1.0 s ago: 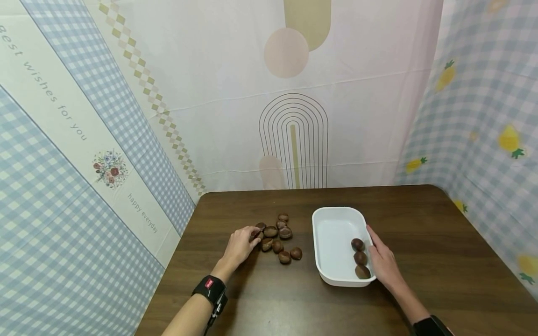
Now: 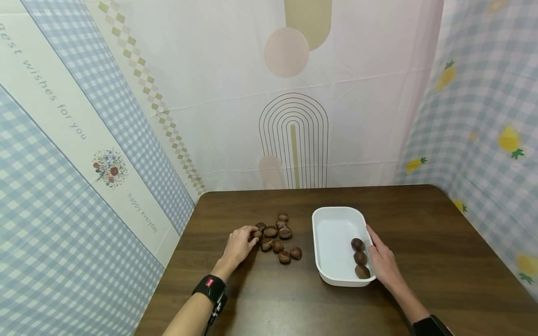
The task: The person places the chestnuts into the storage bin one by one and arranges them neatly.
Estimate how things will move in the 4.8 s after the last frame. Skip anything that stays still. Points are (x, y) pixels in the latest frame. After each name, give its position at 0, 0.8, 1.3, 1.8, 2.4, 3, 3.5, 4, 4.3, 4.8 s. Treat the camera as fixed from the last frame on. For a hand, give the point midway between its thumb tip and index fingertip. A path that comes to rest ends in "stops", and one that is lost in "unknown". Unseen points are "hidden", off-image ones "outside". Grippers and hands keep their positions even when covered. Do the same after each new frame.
brown chestnut: (257, 234) (268, 219) (289, 212) (313, 211) (335, 216) (347, 223) (354, 229) (353, 230) stops
left hand: (260, 233) (272, 219) (294, 212) (316, 211) (338, 216) (350, 223) (356, 229) stops

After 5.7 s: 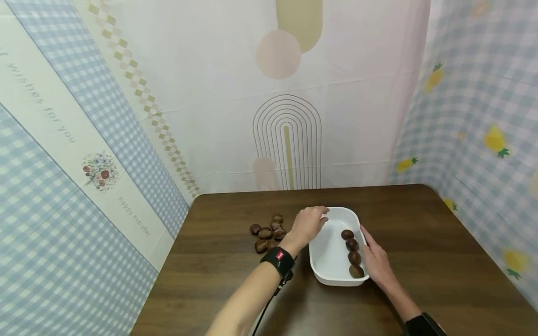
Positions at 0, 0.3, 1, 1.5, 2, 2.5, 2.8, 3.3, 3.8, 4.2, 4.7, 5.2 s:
dark brown chestnut: (255, 229) (255, 229) (255, 228) (255, 228) (254, 229) (252, 226) (256, 221) (274, 209) (299, 202) (313, 203) (329, 210) (339, 217)
left hand: (329, 214) (302, 209) (263, 220) (259, 227) (258, 229) (257, 226) (260, 221) (278, 210) (302, 202) (317, 203) (332, 211) (342, 218)

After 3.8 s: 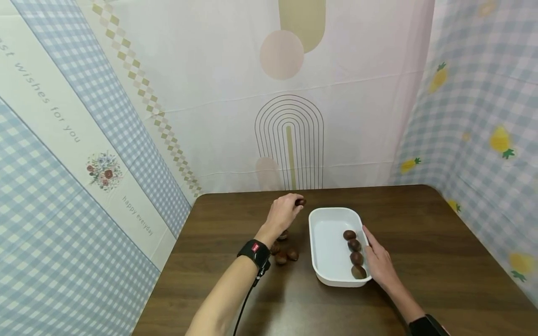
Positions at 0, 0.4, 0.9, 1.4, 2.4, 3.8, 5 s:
dark brown chestnut: (301, 202) (316, 203) (331, 210) (342, 217) (346, 225) stops
left hand: (305, 202) (320, 204) (334, 211) (344, 218) (345, 222) (304, 201) (266, 238)

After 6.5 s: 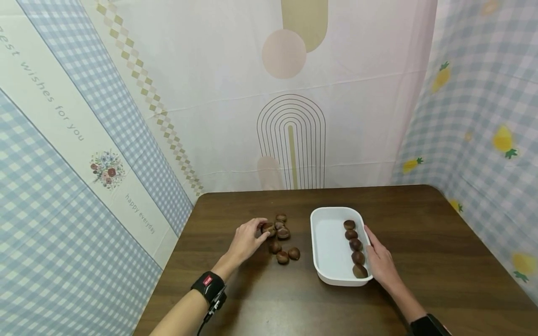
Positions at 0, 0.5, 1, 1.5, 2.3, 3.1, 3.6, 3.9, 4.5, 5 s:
brown chestnut: (267, 227) (289, 222) (314, 228) (332, 240) (343, 254) (347, 265) (347, 269) stops
left hand: (271, 227) (293, 221) (317, 227) (334, 238) (346, 252) (350, 264) (349, 270) (350, 272) (350, 266) (325, 236)

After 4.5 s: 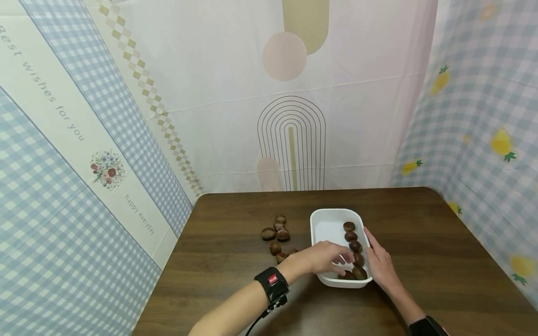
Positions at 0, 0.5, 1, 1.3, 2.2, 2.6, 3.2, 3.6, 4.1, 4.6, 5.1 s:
brown chestnut: (282, 259) (282, 259) (282, 259) (282, 259) (283, 259) (284, 259) (282, 255) (286, 243) (303, 237) (324, 243) (339, 253)
left hand: (350, 267) (324, 237) (292, 233) (282, 241) (285, 254) (286, 256) (284, 252) (290, 241) (308, 236) (326, 241) (342, 252)

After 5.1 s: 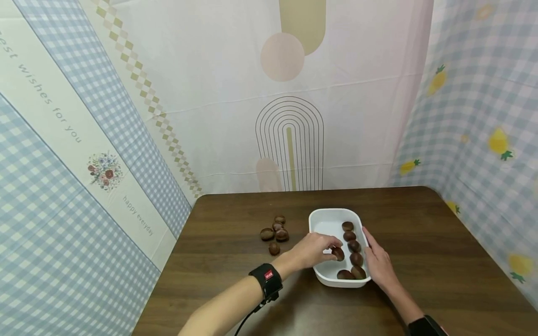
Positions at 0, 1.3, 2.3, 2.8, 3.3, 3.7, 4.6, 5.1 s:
brown chestnut: (338, 253) (344, 263) stops
brown chestnut: (292, 255) (292, 255) (292, 255) (292, 255) (292, 255) (292, 255) (292, 254) (295, 240)
left hand: (341, 252) (349, 263) (318, 231) (298, 236) (296, 249) (296, 252) (296, 251) (300, 238)

